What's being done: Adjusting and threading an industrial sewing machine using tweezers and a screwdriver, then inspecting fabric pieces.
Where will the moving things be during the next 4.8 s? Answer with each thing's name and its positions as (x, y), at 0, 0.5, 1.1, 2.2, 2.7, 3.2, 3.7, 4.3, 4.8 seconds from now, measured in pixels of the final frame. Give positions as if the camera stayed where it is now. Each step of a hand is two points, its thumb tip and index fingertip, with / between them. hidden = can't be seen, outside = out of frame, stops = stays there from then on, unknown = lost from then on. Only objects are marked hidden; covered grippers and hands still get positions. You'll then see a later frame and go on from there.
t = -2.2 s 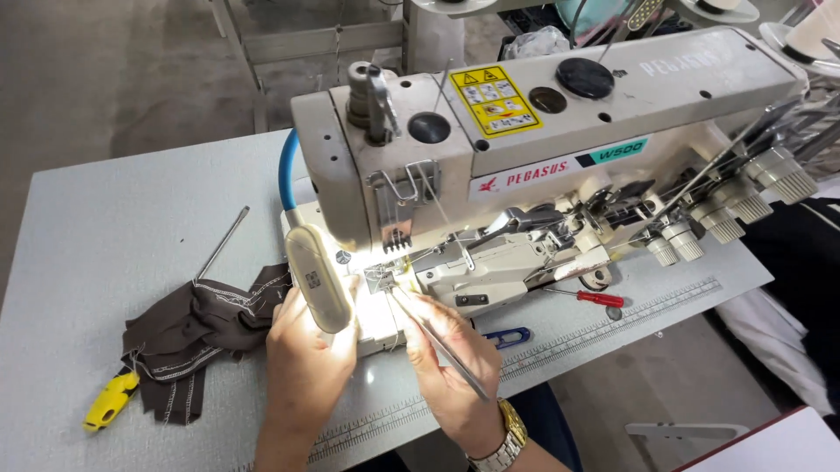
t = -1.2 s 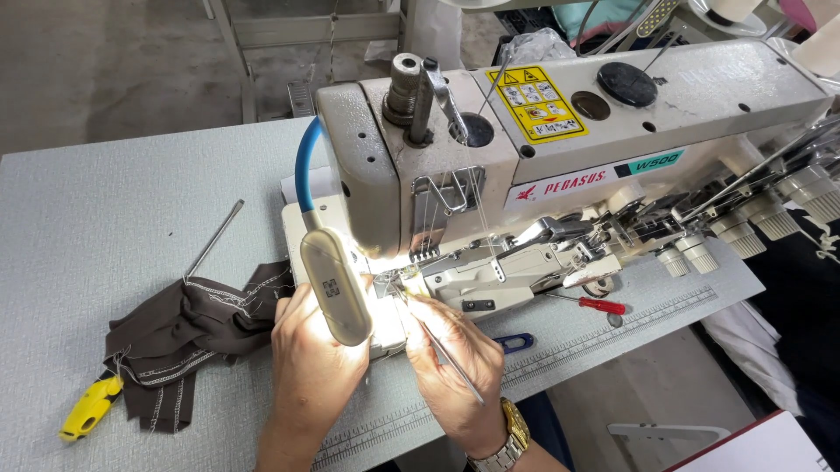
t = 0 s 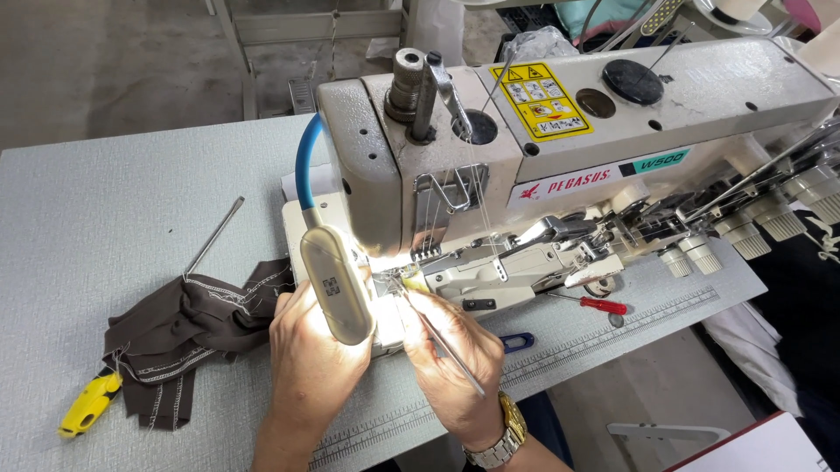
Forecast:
metal tweezers: (444, 345) (445, 348) (446, 349) (443, 350) (445, 351) (444, 349) (444, 355) (421, 373) (430, 374)
left hand: (369, 300)/(367, 274) (362, 314)/(345, 322) (317, 315)/(302, 259) (352, 281)/(373, 260) (358, 284)/(377, 252) (346, 297)/(365, 248) (372, 295)/(357, 245) (376, 294)/(354, 225) (376, 293)/(358, 225)
right hand: (410, 312)/(416, 293) (406, 313)/(415, 293) (403, 311)/(412, 294) (406, 310)/(412, 296) (404, 309)/(414, 293) (401, 307)/(413, 292) (410, 313)/(411, 297) (398, 332)/(407, 308) (397, 330)/(407, 312)

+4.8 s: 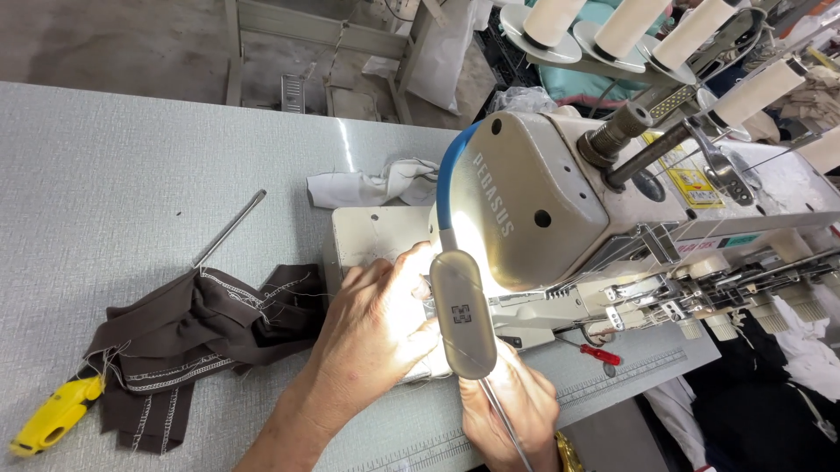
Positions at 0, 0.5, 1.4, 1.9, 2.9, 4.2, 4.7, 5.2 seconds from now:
metal tweezers: (500, 414) (495, 407) (506, 415) (495, 402) (540, 358) (818, 422) (837, 196) hidden
sewing machine handwheel: hidden hidden hidden hidden hidden outside (795, 199) (784, 186)
left hand: (430, 319)/(431, 247) (430, 320)/(431, 247) (433, 318)/(420, 292) (401, 290)/(405, 296) (375, 284)/(394, 295) (372, 270)/(367, 237) (403, 280)/(364, 214) (385, 246)/(336, 217)
right hand: (464, 362)/(475, 345) (473, 360)/(462, 347) (469, 370)/(484, 339) (458, 349)/(477, 330) (505, 342)/(504, 316) (783, 394)/(745, 388) (830, 217)/(820, 192) (809, 199)/(781, 170)

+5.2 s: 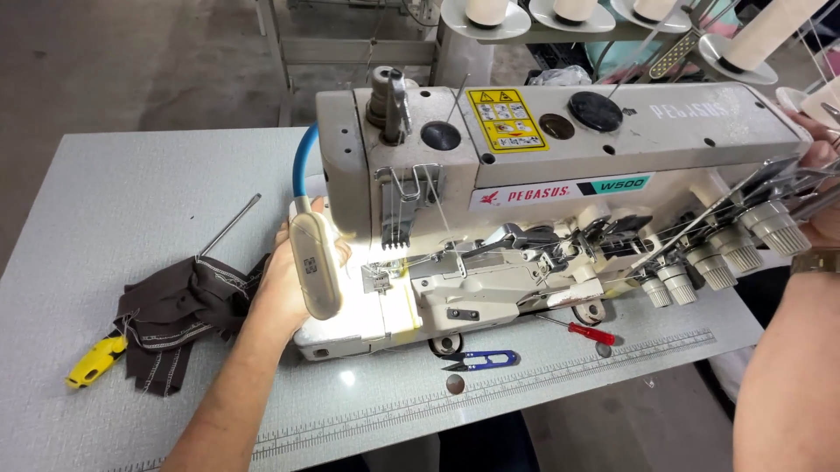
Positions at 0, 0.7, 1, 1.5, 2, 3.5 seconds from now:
sewing machine handwheel: (795, 128) (798, 110) stops
left hand: (331, 230)/(297, 210) (320, 231)/(316, 201) (321, 229)/(317, 204) (331, 229)/(309, 206) (345, 226)/(333, 212) (307, 244)/(314, 204)
right hand: (812, 138)/(785, 110) (812, 141)/(799, 126) outside/(780, 101) (795, 92)/(766, 116) (778, 99)/(737, 131) (771, 158)/(775, 118)

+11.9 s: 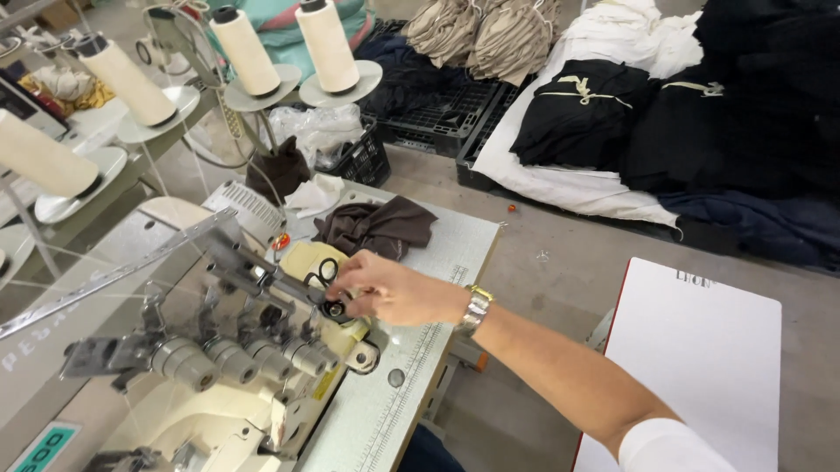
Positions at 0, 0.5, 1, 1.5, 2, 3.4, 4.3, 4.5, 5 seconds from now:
brown fabric scrap with white stitching: (361, 233) (356, 234) (393, 222) (430, 208) (416, 256) stops
plain brown fabric piece: (398, 220) (356, 213) (383, 178) (639, 81) (625, 427) outside outside outside outside
blue thread snips: hidden hidden hidden hidden hidden outside (341, 441) stops
right hand: (350, 286)/(337, 283) (373, 207)/(369, 201) (376, 154)/(375, 169) (742, 25)/(755, 83) (639, 398)/(627, 403) outside outside outside outside

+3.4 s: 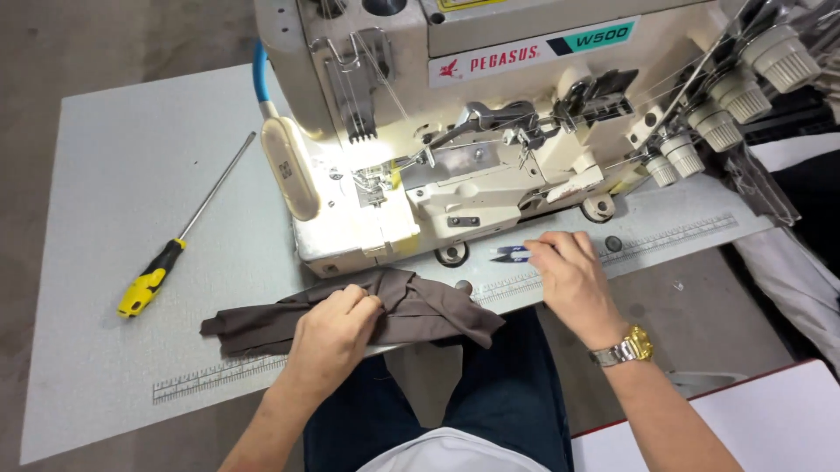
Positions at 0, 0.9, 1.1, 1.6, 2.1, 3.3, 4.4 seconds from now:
plain brown fabric piece: (367, 315) (317, 322) (311, 319) (300, 330) (316, 327) (362, 365) (308, 365)
blue thread snips: (514, 253) (550, 241) stops
left hand: (378, 313)/(375, 307) (120, 255)/(142, 263) (152, 254)/(152, 257) (215, 279)/(191, 269) (277, 370)/(271, 393) (162, 330)/(176, 330) (299, 285)/(312, 297)
right hand: (536, 259)/(526, 243) (503, 317)/(434, 281) (522, 308)/(472, 298) (367, 330)/(368, 295) (396, 279)/(403, 273) (494, 324)/(473, 312) (327, 290)/(327, 301)

